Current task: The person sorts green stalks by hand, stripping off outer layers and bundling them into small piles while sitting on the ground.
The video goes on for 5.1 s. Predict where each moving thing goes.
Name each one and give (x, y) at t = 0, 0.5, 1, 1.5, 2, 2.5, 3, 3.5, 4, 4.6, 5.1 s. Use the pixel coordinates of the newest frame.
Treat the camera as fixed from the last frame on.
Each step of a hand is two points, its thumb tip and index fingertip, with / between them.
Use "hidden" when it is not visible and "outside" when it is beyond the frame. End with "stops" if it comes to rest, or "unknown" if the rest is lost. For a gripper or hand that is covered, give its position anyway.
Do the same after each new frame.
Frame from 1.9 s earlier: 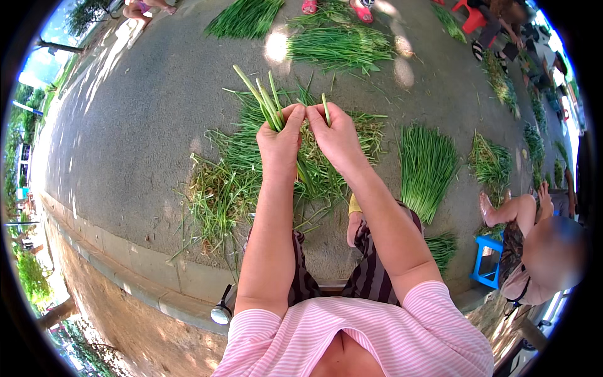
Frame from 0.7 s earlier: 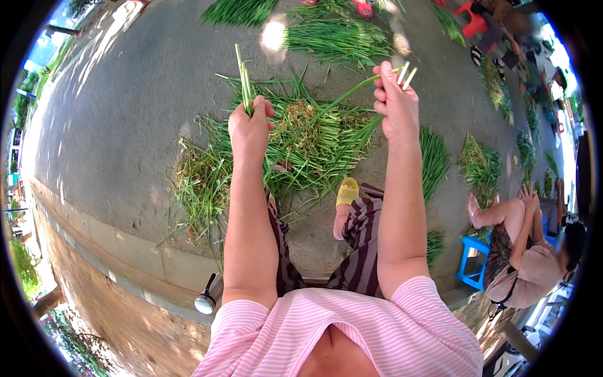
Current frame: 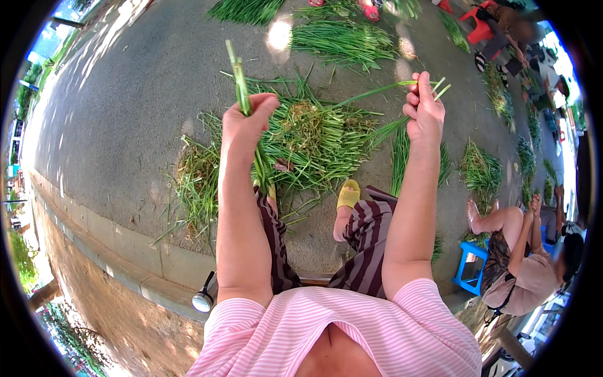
bunch of green stalks: (245, 108) (285, 114) (281, 112) (296, 113) (263, 106) (153, 156) (186, 140) (300, 139) (305, 130) (301, 124) (295, 125)
bunch of peeled green stalks: (416, 109) (416, 108) (411, 106) (414, 110) (410, 111) (410, 110) (399, 103) (352, 114) (351, 115) (357, 107) (348, 111)
left hand: (275, 102)/(272, 102) (313, 111)/(314, 113) (306, 105)/(308, 107) (315, 115)/(317, 118) (286, 96)/(289, 98) (163, 143)/(163, 148) (200, 126)/(202, 124) (326, 135)/(330, 135) (323, 124)/(326, 127) (315, 118)/(321, 119) (312, 118)/(312, 115)
right hand: (425, 73)/(414, 78) (420, 70)/(411, 78) (412, 67)/(405, 79) (424, 69)/(413, 80) (443, 80)/(428, 83) (447, 101)/(437, 92) (434, 86)/(417, 84) (321, 97)/(322, 105) (320, 101)/(318, 107) (334, 86)/(328, 93) (322, 103)/(328, 107)

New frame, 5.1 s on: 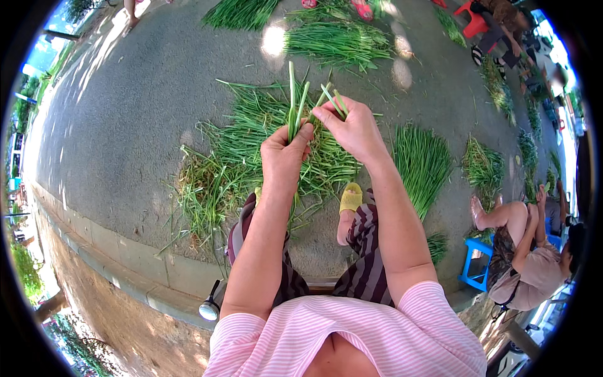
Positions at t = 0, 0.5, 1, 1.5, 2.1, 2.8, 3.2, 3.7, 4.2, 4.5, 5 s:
bunch of green stalks: (293, 134) (295, 133) (285, 132) (289, 132) (292, 133) (239, 140) (246, 134) (235, 137) (245, 133) (255, 132) (298, 139)
bunch of peeled green stalks: (346, 117) (364, 108) (349, 116) (345, 116) (348, 117) (407, 114) (396, 109) (389, 109) (393, 115) (381, 106) (345, 125)
left hand: (309, 126)/(310, 123) (312, 127)/(311, 126) (302, 122)/(302, 120) (306, 124)/(306, 122) (309, 126)/(311, 125) (241, 114)/(246, 113) (260, 114)/(262, 111) (248, 113)/(250, 111) (261, 113)/(263, 111) (276, 115)/(277, 113) (324, 135)/(325, 133)
right hand: (319, 111)/(325, 114) (339, 86)/(337, 89) (320, 112)/(322, 117) (314, 111)/(317, 113) (323, 100)/(320, 104) (431, 80)/(419, 79) (412, 74)/(398, 75) (413, 76)/(399, 74) (415, 73)/(399, 75) (393, 73)/(376, 81) (316, 103)/(315, 111)

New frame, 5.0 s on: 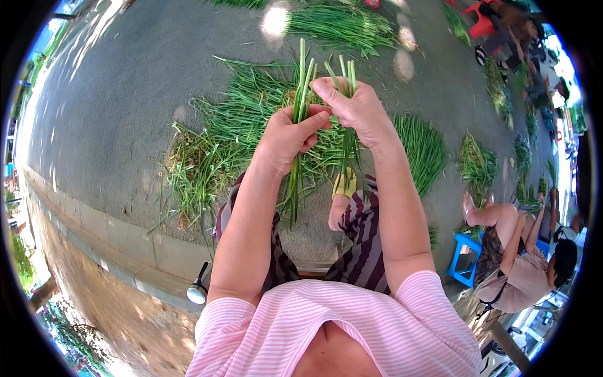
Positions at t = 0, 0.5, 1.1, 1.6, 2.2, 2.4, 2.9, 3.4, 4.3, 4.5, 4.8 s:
bunch of green stalks: (299, 117) (289, 112) (258, 109) (253, 109) (293, 114) (294, 114) (292, 107) (300, 109) (303, 106) (297, 103) (293, 103)
bunch of peeled green stalks: (350, 106) (388, 106) (416, 105) (422, 98) (333, 108) (337, 107) (354, 101) (346, 101) (358, 98) (373, 93) (362, 99)
left hand: (326, 115)/(327, 113) (312, 105)/(318, 106) (275, 96)/(281, 94) (272, 95)/(276, 92) (304, 109)/(305, 107) (311, 111)/(307, 107) (307, 102)/(309, 99) (314, 106)/(317, 106) (309, 103)/(321, 108) (304, 101)/(315, 105) (301, 100)/(311, 102)
right hand: (322, 81)/(319, 90) (388, 60)/(381, 64) (452, 77)/(442, 76) (464, 91)/(452, 81) (300, 103)/(302, 102) (306, 99)/(308, 99) (331, 82)/(335, 86) (325, 89)/(329, 93) (329, 82)/(332, 73) (350, 73)/(351, 72) (339, 83)/(337, 75)

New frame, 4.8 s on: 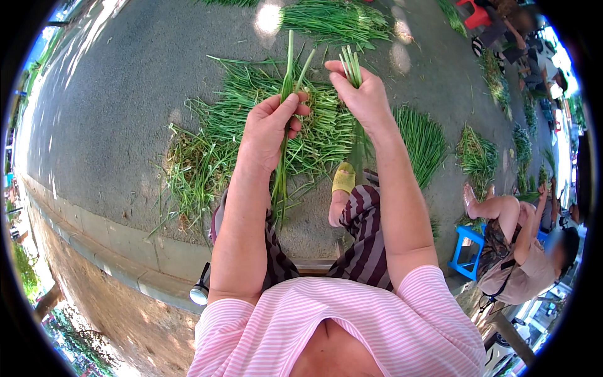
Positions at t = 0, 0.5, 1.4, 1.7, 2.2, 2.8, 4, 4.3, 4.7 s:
bunch of green stalks: (286, 99) (286, 103) (289, 103) (296, 106) (284, 100) (271, 100) (247, 83) (301, 110) (303, 108)
bunch of peeled green stalks: (357, 92) (362, 89) (373, 89) (353, 97) (357, 96) (401, 97) (384, 87) (355, 93) (345, 94)
left hand: (295, 96)/(305, 97) (296, 101)/(304, 101) (301, 102)/(308, 103) (307, 107)/(315, 109) (295, 98)/(303, 98) (280, 95)/(287, 94) (263, 82)/(269, 87) (325, 106)/(321, 106) (322, 105)/(318, 108)
right hand: (333, 77)/(331, 69) (340, 84)/(339, 80) (350, 72)/(348, 69) (323, 88)/(318, 81) (328, 89)/(337, 77) (420, 60)/(412, 60) (366, 55)/(368, 65) (330, 70)/(332, 79) (324, 81)/(330, 87)

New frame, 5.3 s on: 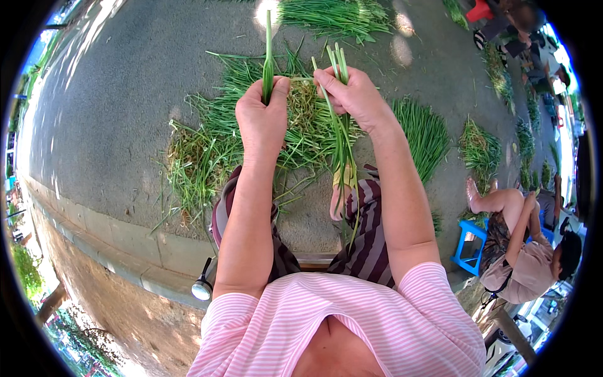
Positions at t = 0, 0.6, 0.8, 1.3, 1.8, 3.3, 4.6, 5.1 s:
bunch of green stalks: (268, 87) (122, 156) (142, 143) (282, 107) (280, 105) (276, 99) (301, 97) (317, 109)
bunch of peeled green stalks: (342, 99) (353, 95) (350, 96) (344, 94) (364, 84) (353, 90) (349, 84) (365, 96)
left hand: (286, 81)/(286, 84) (133, 141)/(127, 144) (162, 132)/(156, 132) (306, 104)/(308, 103) (301, 103)/(308, 106) (293, 98)/(287, 100) (301, 104)/(296, 96) (298, 91)/(315, 97)
right hand: (317, 73)/(317, 85) (335, 56)/(325, 68) (334, 59)/(321, 67) (320, 62)/(311, 68) (335, 51)/(338, 57) (325, 67)/(324, 76) (326, 70)/(328, 69) (349, 53)/(344, 62)

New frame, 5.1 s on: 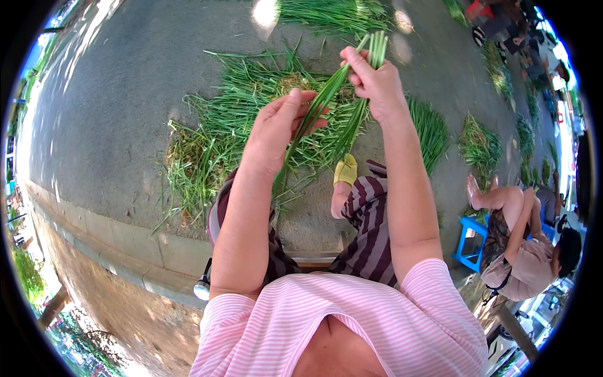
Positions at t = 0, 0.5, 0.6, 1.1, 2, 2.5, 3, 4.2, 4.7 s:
bunch of green stalks: (316, 108) (330, 108) (338, 104) (322, 114) (349, 128) (325, 120) (306, 123) (300, 120) (300, 124)
bunch of peeled green stalks: (365, 94) (382, 92) (372, 94) (353, 95) (345, 97) (346, 97) (337, 102) (338, 98) (343, 96)
left hand: (296, 90)/(313, 96) (289, 89)/(294, 89) (309, 96)/(311, 96) (316, 109)/(312, 108) (261, 93)/(257, 94) (129, 154)/(109, 151) (308, 104)/(305, 101) (308, 96)/(301, 93) (296, 89)/(301, 89)
right hand: (347, 51)/(343, 60) (370, 47)/(361, 54) (355, 52)/(347, 61) (324, 73)/(322, 81) (320, 73)/(314, 86) (328, 61)/(310, 70) (308, 78)/(299, 84) (310, 70)/(310, 76) (318, 67)/(313, 71)

